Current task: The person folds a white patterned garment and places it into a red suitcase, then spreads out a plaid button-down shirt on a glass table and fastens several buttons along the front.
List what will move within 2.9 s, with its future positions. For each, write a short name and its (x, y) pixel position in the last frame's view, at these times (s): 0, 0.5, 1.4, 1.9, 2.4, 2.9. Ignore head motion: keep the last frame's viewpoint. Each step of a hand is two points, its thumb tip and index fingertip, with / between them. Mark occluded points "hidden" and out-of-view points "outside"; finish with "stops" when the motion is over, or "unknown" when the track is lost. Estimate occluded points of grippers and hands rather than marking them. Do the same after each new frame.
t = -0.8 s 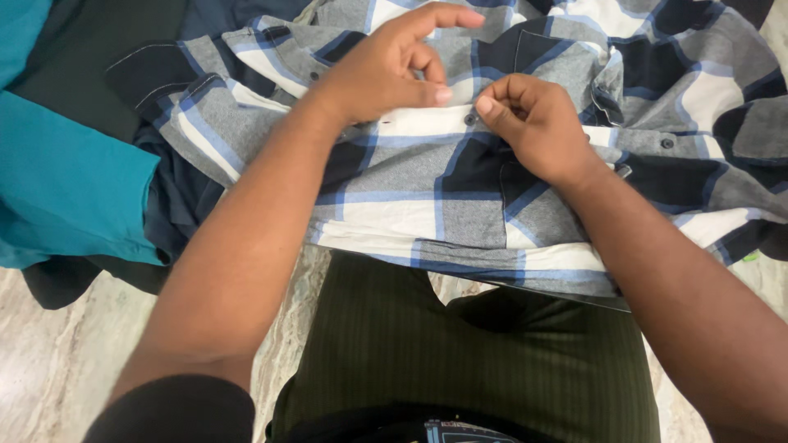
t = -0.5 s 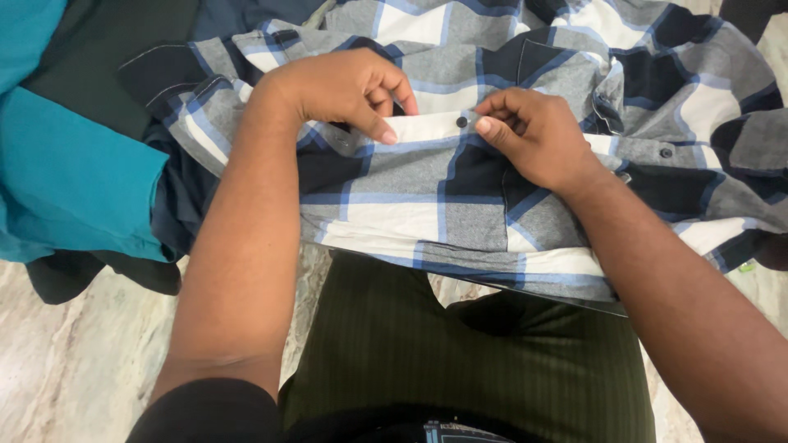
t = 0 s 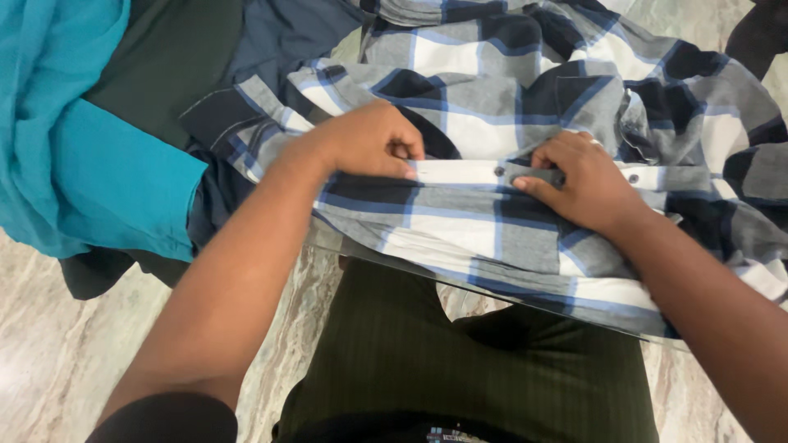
left hand: (411, 177)/(415, 165) (427, 169)/(436, 160) (440, 170)/(444, 156) (472, 151)/(471, 141) (467, 132)/(465, 123) (462, 128)/(462, 119)
right hand: (518, 186)/(541, 169) (467, 141)/(474, 142) (478, 114)/(489, 78) (487, 155)/(484, 144) (478, 128)/(475, 127) (477, 118)/(473, 126)

